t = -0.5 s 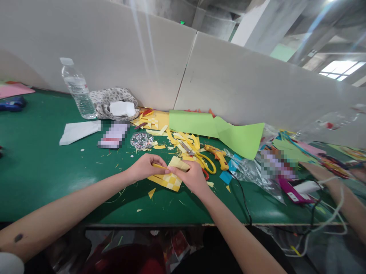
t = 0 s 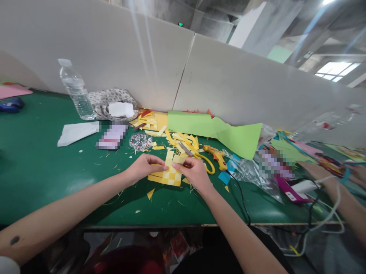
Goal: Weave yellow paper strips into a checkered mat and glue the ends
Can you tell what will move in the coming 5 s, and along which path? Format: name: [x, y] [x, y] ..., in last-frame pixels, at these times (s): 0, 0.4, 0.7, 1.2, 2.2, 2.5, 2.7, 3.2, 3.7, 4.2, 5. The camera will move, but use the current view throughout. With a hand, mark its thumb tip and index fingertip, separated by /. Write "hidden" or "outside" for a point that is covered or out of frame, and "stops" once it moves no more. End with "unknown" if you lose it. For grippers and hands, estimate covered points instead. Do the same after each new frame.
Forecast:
right hand: [173, 166]/[173, 162] [170, 167]/[171, 166] [173, 164]/[175, 159] [173, 164]/[175, 154] [169, 170]/[171, 157] [169, 171]/[171, 157] [171, 166]/[172, 163] [168, 168]/[169, 164] [171, 167]/[174, 158] [171, 168]/[174, 158] [168, 171]/[170, 157]

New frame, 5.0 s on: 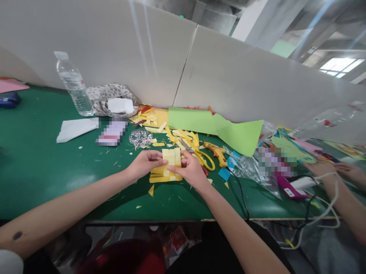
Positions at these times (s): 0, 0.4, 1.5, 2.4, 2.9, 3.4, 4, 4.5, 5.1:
left hand: [170, 163]/[169, 160] [170, 162]/[169, 158] [168, 163]/[165, 160] [166, 155]/[167, 157] [169, 162]/[170, 163] [170, 163]/[167, 165] [170, 169]/[169, 168] [168, 159]/[168, 156] [167, 158]/[168, 156]
right hand: [168, 167]/[171, 154] [168, 167]/[171, 154] [173, 167]/[176, 151] [170, 161]/[178, 152] [171, 166]/[175, 155] [172, 164]/[178, 154] [171, 165]/[176, 155] [170, 169]/[172, 154] [175, 172]/[175, 148]

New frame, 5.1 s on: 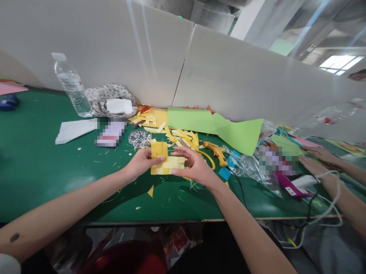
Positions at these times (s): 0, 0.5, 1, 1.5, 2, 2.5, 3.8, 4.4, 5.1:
yellow woven paper mat: [165, 161] [166, 170] [167, 180] [169, 177] [166, 162] [164, 164] [162, 154] [163, 157] [162, 162]
left hand: [166, 158]/[167, 156] [169, 170]/[168, 169] [171, 181]/[164, 177] [171, 172]/[162, 173] [167, 160]/[168, 157] [168, 162]/[167, 160] [162, 150]/[162, 148] [164, 154]/[164, 152] [167, 160]/[166, 154]
right hand: [174, 172]/[174, 148] [167, 166]/[172, 154] [167, 168]/[169, 156] [171, 163]/[175, 155] [169, 167]/[174, 151] [173, 166]/[177, 149] [165, 162]/[172, 150] [172, 157]/[183, 141] [171, 165]/[180, 142]

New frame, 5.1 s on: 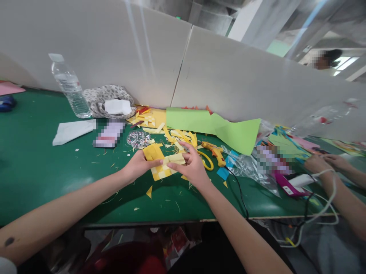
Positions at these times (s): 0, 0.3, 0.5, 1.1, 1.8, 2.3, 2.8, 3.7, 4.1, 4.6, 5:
yellow woven paper mat: [161, 163] [161, 164] [162, 167] [163, 172] [163, 173] [163, 171] [163, 171] [164, 171] [164, 175] [166, 176] [163, 179]
left hand: [165, 160]/[164, 155] [166, 164]/[165, 159] [167, 166]/[167, 163] [166, 166]/[164, 168] [167, 167]/[164, 169] [166, 165]/[165, 166] [167, 171]/[165, 166] [167, 167]/[165, 167] [166, 170]/[158, 172] [166, 170]/[161, 171] [167, 173]/[160, 173]
right hand: [170, 166]/[178, 142] [166, 169]/[175, 143] [170, 163]/[173, 148] [168, 168]/[169, 153] [169, 168]/[170, 154] [169, 171]/[169, 156] [168, 175]/[168, 158] [167, 169]/[170, 171] [166, 175]/[170, 177] [170, 169]/[174, 174] [166, 177]/[172, 168]

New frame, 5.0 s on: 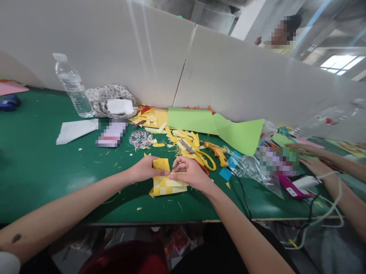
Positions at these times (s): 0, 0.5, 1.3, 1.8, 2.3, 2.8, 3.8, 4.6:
left hand: [170, 173]/[163, 173] [166, 174]/[163, 175] [166, 193]/[168, 181] [163, 187]/[163, 185] [162, 187]/[162, 186] [164, 190]/[165, 184] [164, 186]/[165, 182] [165, 186]/[164, 183]
right hand: [170, 177]/[175, 168] [170, 172]/[173, 167] [173, 169]/[173, 164] [165, 167]/[163, 159] [176, 165]/[177, 167] [172, 167]/[170, 164] [169, 167]/[171, 165] [169, 174]/[169, 164]

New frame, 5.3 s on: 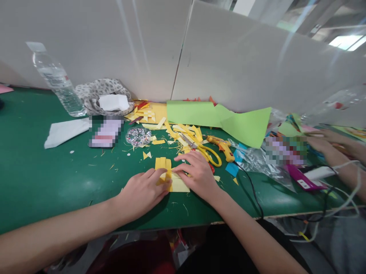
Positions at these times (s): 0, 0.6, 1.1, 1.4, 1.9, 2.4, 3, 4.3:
yellow hot glue gun: [222, 146] [222, 144] [227, 133] [224, 138] [224, 137] [218, 142] [214, 147] [200, 144]
yellow paper scrap strip: hidden hidden [211, 113] [196, 144] [203, 148] [203, 140] [203, 129] hidden
left hand: [166, 189]/[168, 182] [166, 190]/[165, 188] [166, 190]/[165, 188] [165, 190]/[165, 188] [165, 191]/[164, 189] [166, 190]/[165, 187] stops
right hand: [177, 169]/[174, 172] [217, 148]/[227, 141] [224, 141]/[236, 132] [219, 144]/[229, 133] [219, 143]/[231, 132] [216, 147]/[226, 135] [203, 143]/[202, 144] [203, 155]/[209, 133]

